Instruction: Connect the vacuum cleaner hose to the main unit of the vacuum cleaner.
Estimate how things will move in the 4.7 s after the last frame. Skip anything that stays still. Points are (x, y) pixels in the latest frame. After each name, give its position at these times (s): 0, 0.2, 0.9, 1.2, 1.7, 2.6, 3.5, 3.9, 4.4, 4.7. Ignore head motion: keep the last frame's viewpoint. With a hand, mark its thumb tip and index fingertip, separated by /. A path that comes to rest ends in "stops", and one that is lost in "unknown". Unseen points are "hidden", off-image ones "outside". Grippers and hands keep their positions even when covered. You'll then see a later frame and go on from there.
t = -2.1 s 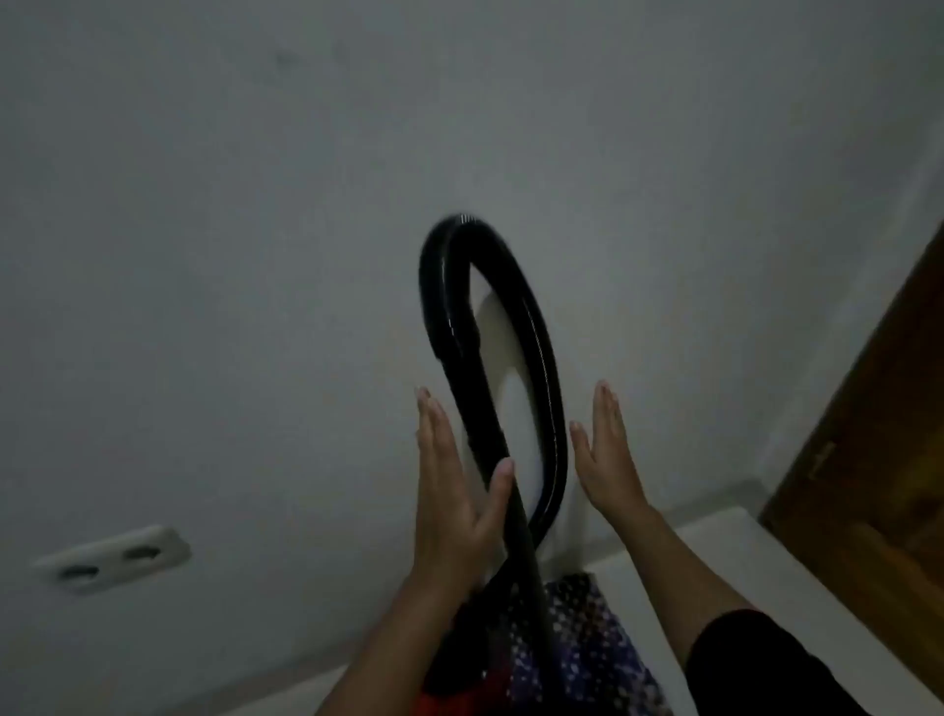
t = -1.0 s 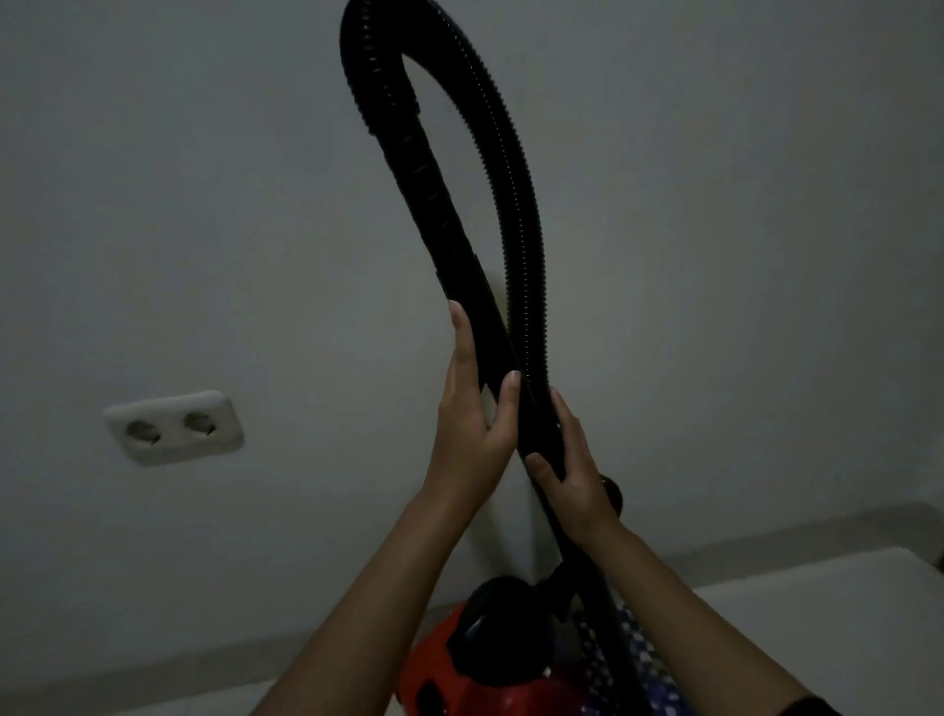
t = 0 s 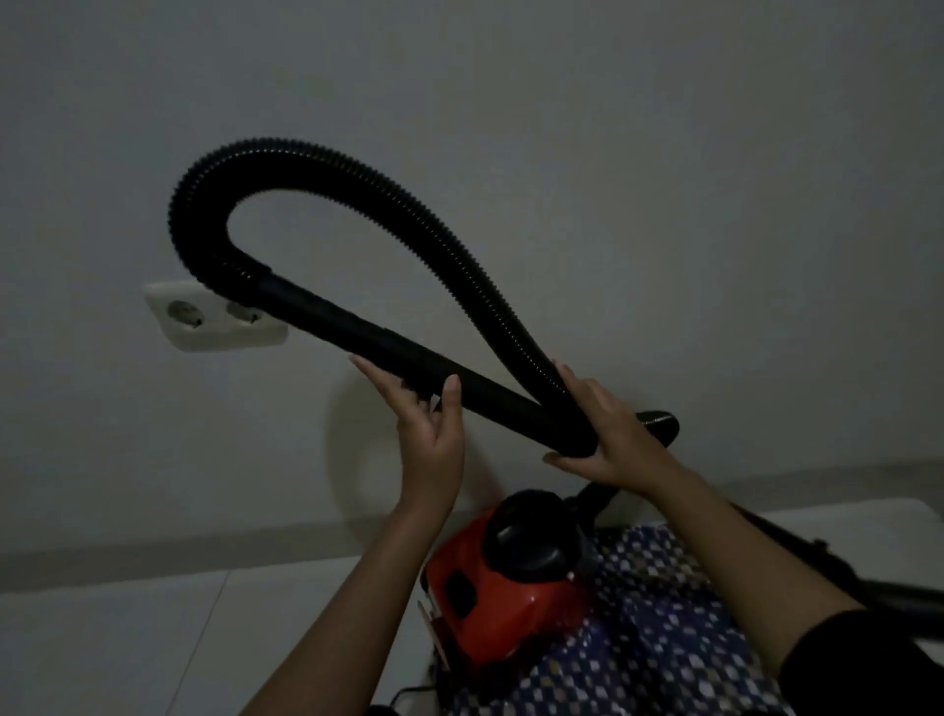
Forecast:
black vacuum wand with hose and floor nozzle: (568, 434) (588, 421) (635, 378) (658, 218) hidden hidden outside outside outside outside
red and black vacuum cleaner main unit: (510, 576) (510, 576) (503, 588) (415, 629) (133, 532) outside outside stops
left hand: (453, 384)/(361, 353) (510, 465)/(487, 412) (538, 543)/(552, 500) (480, 538)/(499, 488) (204, 435)/(299, 391) outside outside/(67, 678) outside outside outside
right hand: (537, 455)/(556, 351) (558, 443)/(574, 351) (605, 427)/(620, 353) (598, 361)/(631, 272) (278, 136)/outside outside outside outside (19, 644)/(29, 547) (19, 651)/(27, 555)

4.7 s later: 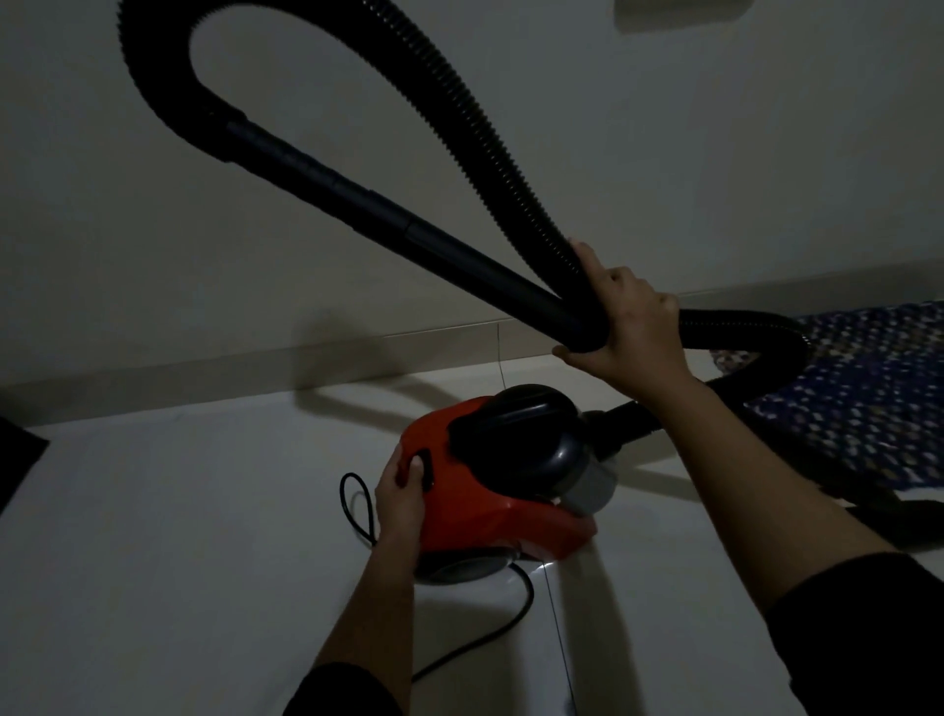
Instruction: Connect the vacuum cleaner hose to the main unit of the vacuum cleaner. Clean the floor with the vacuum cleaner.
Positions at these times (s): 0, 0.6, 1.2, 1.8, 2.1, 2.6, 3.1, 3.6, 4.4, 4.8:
black vacuum wand with hose and floor nozzle: (583, 329) (602, 323) (668, 347) outside outside outside outside outside outside outside
left hand: (417, 455)/(405, 443) (527, 331)/(515, 292) (570, 361)/(588, 312) outside/(908, 194) outside outside outside outside outside outside
right hand: (554, 348)/(577, 239) (566, 353)/(591, 223) (638, 381)/(647, 254) (912, 388)/(892, 304) outside outside outside outside outside outside

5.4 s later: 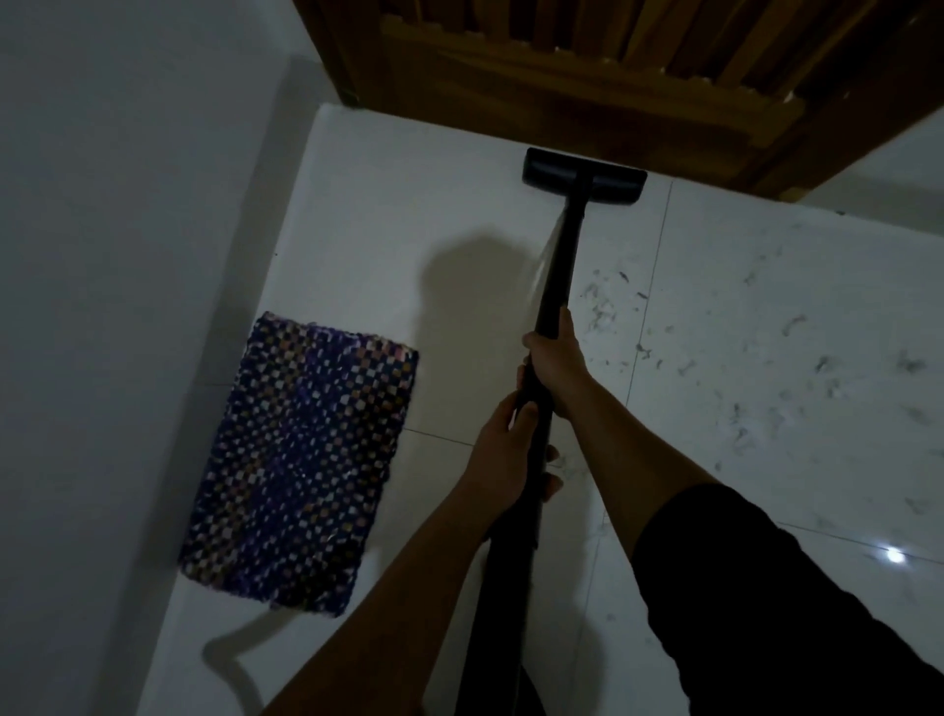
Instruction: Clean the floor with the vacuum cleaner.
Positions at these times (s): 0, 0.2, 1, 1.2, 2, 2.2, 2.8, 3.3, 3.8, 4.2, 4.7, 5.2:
black vacuum wand with hose and floor nozzle: (546, 337) (574, 361) (592, 479) (597, 505) (607, 663) (618, 703) outside outside outside outside outside outside
left hand: (534, 401)/(544, 396) (566, 429)/(573, 418) (588, 581)/(592, 550) (594, 613)/(600, 582) outside outside outside outside outside outside outside outside
right hand: (527, 343)/(562, 307) (554, 365)/(585, 325) (567, 474)/(594, 429) (572, 499)/(597, 450) (578, 642)/(607, 573) (587, 676)/(616, 601) outside outside outside outside outside outside/(672, 675)

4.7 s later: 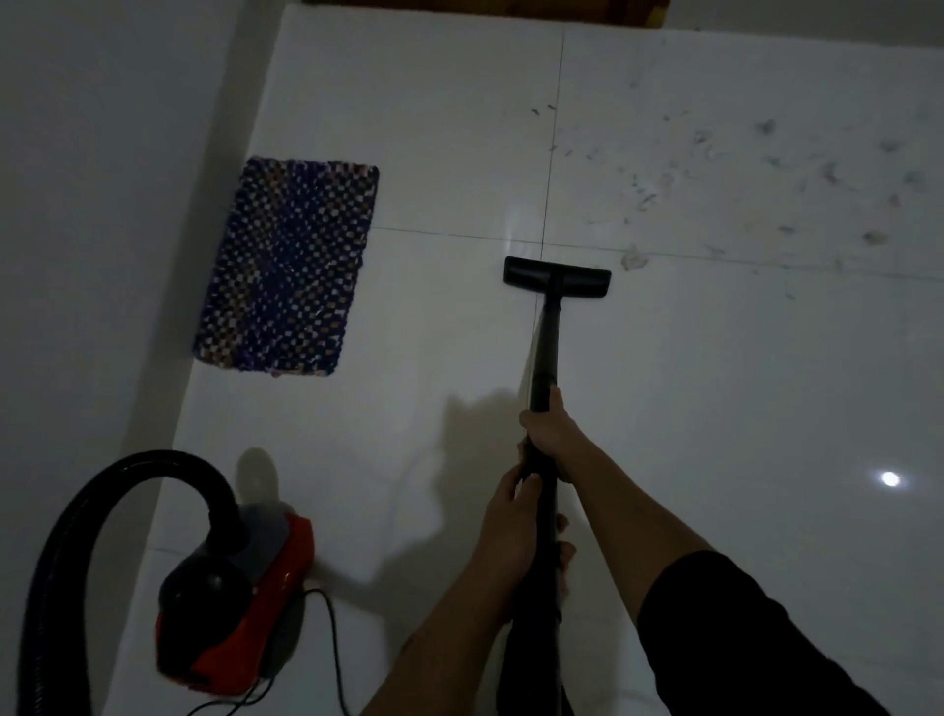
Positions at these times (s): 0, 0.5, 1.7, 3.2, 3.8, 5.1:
black vacuum wand with hose and floor nozzle: (540, 410) (541, 226) (521, 83) (645, 7) (673, 8) (681, 96)
left hand: (540, 475)/(555, 464) (546, 252)/(551, 255) (525, 89)/(538, 100) (658, 0)/(663, 18) outside/(703, 9) (698, 96)/(699, 111)
right hand: (522, 424)/(549, 384) (527, 249)/(551, 221) (507, 110)/(528, 90) (631, 30)/(652, 16) (654, 38)/(673, 22) (659, 125)/(675, 107)

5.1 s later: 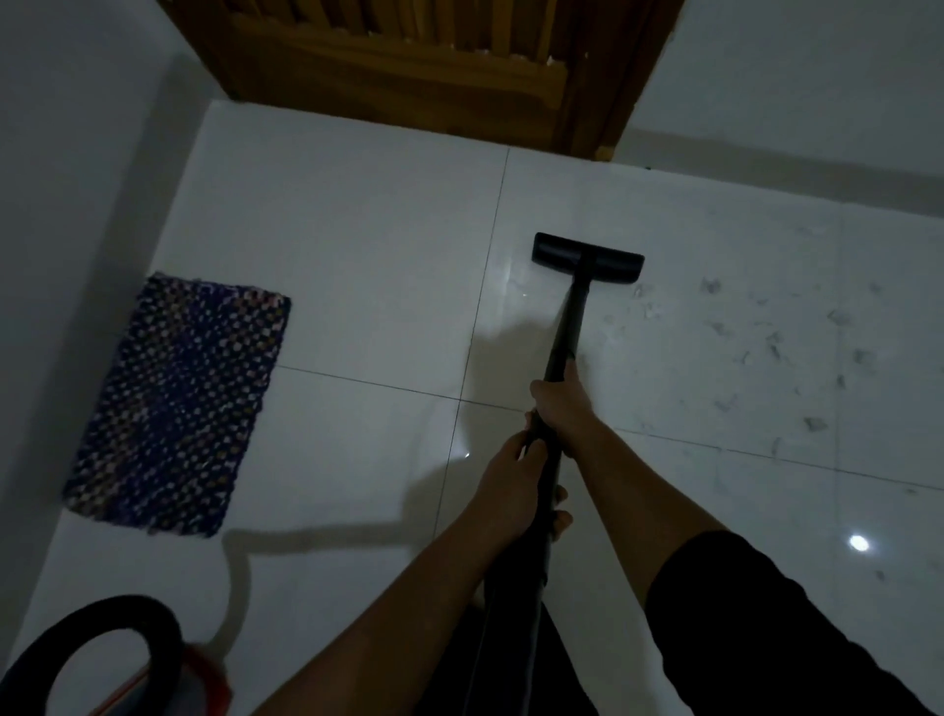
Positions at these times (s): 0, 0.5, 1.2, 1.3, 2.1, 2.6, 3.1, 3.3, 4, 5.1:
black vacuum wand with hose and floor nozzle: (553, 382) (601, 467) (576, 562) (565, 585) outside outside (638, 651) (675, 640) outside (709, 335)
left hand: (546, 438)/(558, 432) (603, 544)/(613, 531) (580, 666)/(590, 641) (562, 695)/(576, 669) outside outside outside outside outside (724, 375)/(731, 372)
right hand: (536, 392)/(565, 354) (578, 465)/(610, 425) (555, 560)/(588, 503) (544, 584)/(577, 523) outside/(537, 707) outside/(570, 699) (611, 645)/(645, 585) (648, 633)/(679, 579) outside/(714, 689) (679, 343)/(705, 311)

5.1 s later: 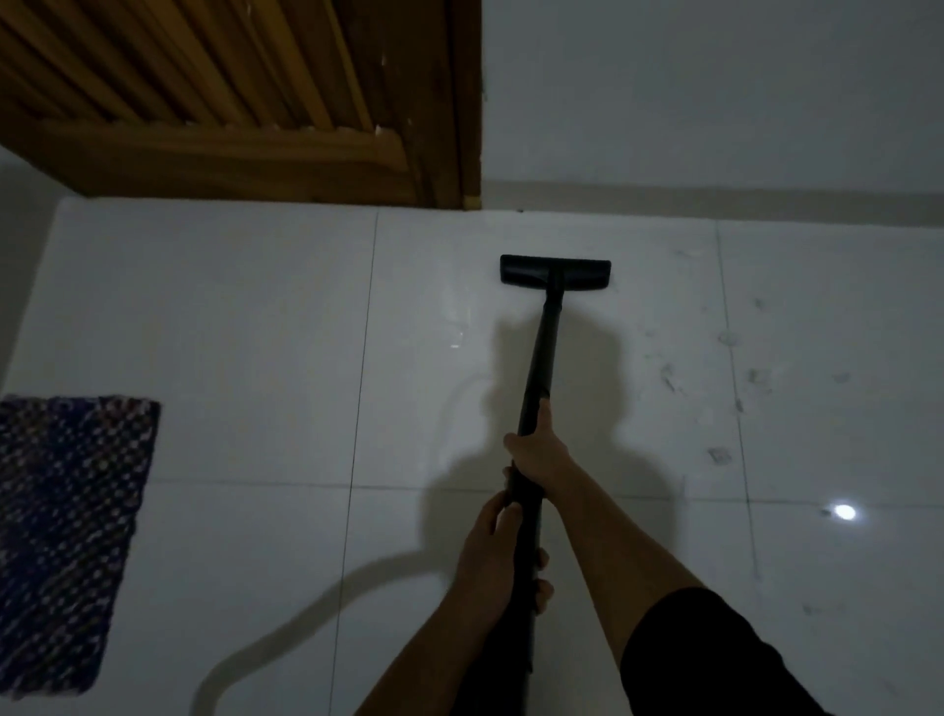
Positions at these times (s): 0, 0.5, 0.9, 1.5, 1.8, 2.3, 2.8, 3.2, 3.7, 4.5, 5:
black vacuum wand with hose and floor nozzle: (527, 433) (522, 357) (589, 346) (724, 358) (742, 373) (740, 404) (725, 492) (750, 581) (783, 676) outside outside
left hand: (521, 495)/(536, 484) (523, 409)/(539, 402) (589, 398)/(595, 391) (747, 406)/(748, 402) (770, 423)/(774, 419) (768, 460)/(767, 460) (748, 572)/(754, 562) (801, 706)/(800, 679) outside outside outside
right hand: (507, 437)/(541, 390) (508, 368)/(536, 327) (570, 355)/(600, 319) (697, 367)/(722, 333) (710, 380)/(734, 346) (708, 412)/(733, 372) (691, 488)/(720, 445) (708, 572)/(733, 514) (735, 660)/(757, 591) outside/(785, 647) outside

